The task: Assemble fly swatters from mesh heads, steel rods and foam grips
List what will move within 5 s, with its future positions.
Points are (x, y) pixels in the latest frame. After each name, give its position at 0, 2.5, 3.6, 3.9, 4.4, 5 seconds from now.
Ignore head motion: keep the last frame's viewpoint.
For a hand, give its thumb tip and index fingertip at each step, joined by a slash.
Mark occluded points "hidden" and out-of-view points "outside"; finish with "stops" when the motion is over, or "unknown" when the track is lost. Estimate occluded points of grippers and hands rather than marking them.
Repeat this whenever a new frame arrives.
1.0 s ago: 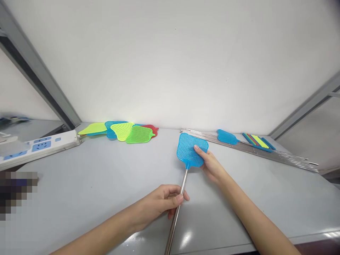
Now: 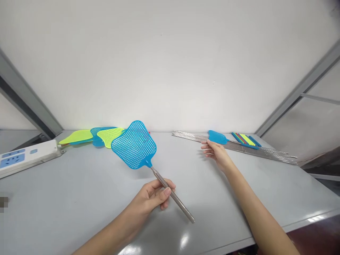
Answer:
blue mesh fly swatter with steel rod: (142, 155) (141, 158) (136, 154) (133, 158) (135, 156) (132, 160)
blue foam grip: hidden hidden (216, 135) (210, 138) (208, 139) (208, 143)
left hand: (171, 188)/(175, 189) (166, 181)/(171, 186) (164, 175)/(168, 177) (163, 174)/(169, 178) (164, 173)/(169, 177) (164, 177)/(167, 175)

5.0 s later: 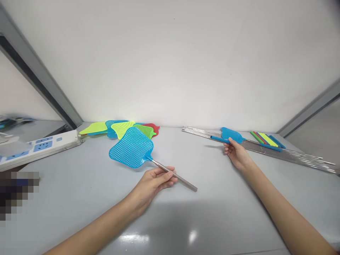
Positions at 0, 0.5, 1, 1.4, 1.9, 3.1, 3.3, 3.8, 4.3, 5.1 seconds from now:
blue mesh fly swatter with steel rod: (141, 153) (139, 153) (139, 153) (136, 155) (132, 157) (122, 162) (120, 163) (119, 164) (121, 162) (122, 161)
blue foam grip: (220, 140) (219, 140) (218, 141) (217, 142) (215, 145) (202, 149) (200, 151) (199, 153) (198, 155) (198, 156)
left hand: (173, 172)/(176, 170) (172, 169)/(175, 167) (173, 169)/(175, 168) (171, 169)/(175, 165) (169, 166)/(172, 164) (162, 160)/(164, 157) stops
right hand: (229, 138)/(228, 142) (228, 138)/(227, 142) (227, 139)/(226, 143) (226, 140)/(226, 143) (223, 142)/(222, 145) (212, 149)/(207, 148) (211, 152)/(206, 149) (209, 154)/(205, 151) (208, 156)/(203, 153) (208, 156)/(202, 153)

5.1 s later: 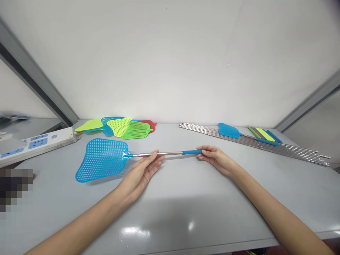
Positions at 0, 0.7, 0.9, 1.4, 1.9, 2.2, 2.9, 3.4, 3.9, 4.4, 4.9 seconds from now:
blue mesh fly swatter with steel rod: (116, 157) (120, 156) (122, 156) (123, 159) (121, 169) (120, 167) (121, 170) (116, 175) (114, 179) (114, 179) (115, 153)
blue foam grip: (193, 152) (190, 158) (190, 159) (190, 159) (190, 162) (190, 164) (190, 165) (190, 168) (190, 170) (191, 170) (181, 190)
left hand: (156, 155)/(159, 151) (159, 157)/(162, 153) (161, 158)/(164, 153) (164, 160)/(167, 156) (162, 158)/(170, 159) (158, 155)/(171, 161) (166, 162)/(174, 163) (169, 164)/(178, 175) (169, 166)/(168, 188) (157, 163)/(160, 189) (148, 149)/(158, 160)
right hand: (203, 152)/(198, 149) (196, 159)/(190, 156) (195, 160)/(189, 156) (195, 161)/(189, 157) (195, 163)/(188, 159) (194, 164)/(186, 162) (194, 165)/(189, 167) (194, 167)/(195, 175) (193, 168)/(194, 176) (194, 168)/(191, 178) (183, 182)/(185, 201)

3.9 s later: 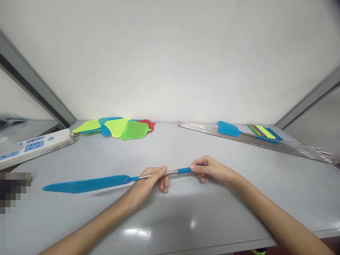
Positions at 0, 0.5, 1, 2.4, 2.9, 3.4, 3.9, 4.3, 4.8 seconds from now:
blue mesh fly swatter with steel rod: (112, 181) (111, 181) (111, 155) (135, 153) (137, 153) (139, 155) (142, 155) (141, 149) (142, 149)
blue foam grip: (190, 170) (190, 170) (180, 191) (178, 199) (180, 201) (181, 202) (182, 201) (182, 210) (181, 206)
left hand: (167, 167)/(166, 189) (155, 164)/(159, 191) (146, 150)/(156, 161) (156, 155)/(149, 173) (161, 156)/(151, 176) (160, 160)/(152, 178) (164, 158)/(157, 174) (154, 148)/(150, 157) (156, 148)/(153, 160)
right hand: (192, 169)/(193, 177) (193, 169)/(190, 178) (182, 183)/(184, 202) (179, 194)/(185, 210) (181, 195)/(188, 212) (181, 198)/(189, 214) (178, 191)/(187, 210) (176, 193)/(180, 213) (178, 189)/(184, 215)

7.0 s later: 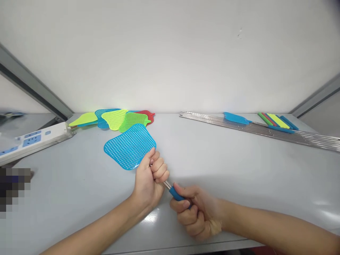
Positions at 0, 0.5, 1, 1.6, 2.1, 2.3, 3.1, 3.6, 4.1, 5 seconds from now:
blue mesh fly swatter with steel rod: (139, 153) (142, 148) (137, 142) (155, 142) (151, 142) (152, 142) (173, 120) (161, 121) (116, 127) (154, 119)
blue foam grip: (181, 200) (181, 197) (175, 208) (186, 198) (187, 196) (187, 196) (190, 168) (187, 180) (182, 146) (209, 129)
left hand: (154, 149)/(152, 163) (147, 142)/(162, 150) (139, 133)/(154, 133) (164, 140)/(173, 147) (160, 138)/(172, 146) (161, 139)/(172, 145) (178, 155)/(184, 157) (179, 158)/(183, 159) (156, 141)/(162, 136) (128, 126)/(131, 128)
right hand: (175, 185)/(190, 204) (177, 183)/(186, 205) (174, 191)/(171, 207) (182, 178)/(186, 201) (180, 179)/(189, 197) (180, 179)/(189, 198) (189, 156)/(185, 169) (181, 172)/(177, 178) (195, 150)/(191, 147) (224, 128)/(220, 132)

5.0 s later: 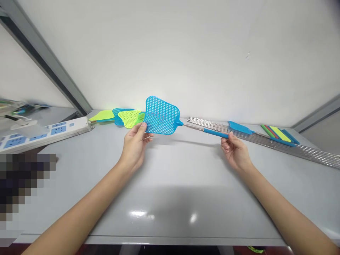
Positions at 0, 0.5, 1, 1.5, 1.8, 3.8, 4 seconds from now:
blue mesh fly swatter with steel rod: (170, 120) (170, 124) (170, 136) (171, 137) (178, 141) hidden (246, 130)
blue foam grip: (217, 133) (216, 133) (217, 135) (218, 134) (222, 135) hidden (287, 140)
left hand: (148, 124)/(149, 126) (149, 126)/(148, 125) (150, 127)/(150, 127) (152, 127)/(152, 128) (157, 131)/(160, 130) (164, 137)/(166, 141) (152, 132)/(149, 128)

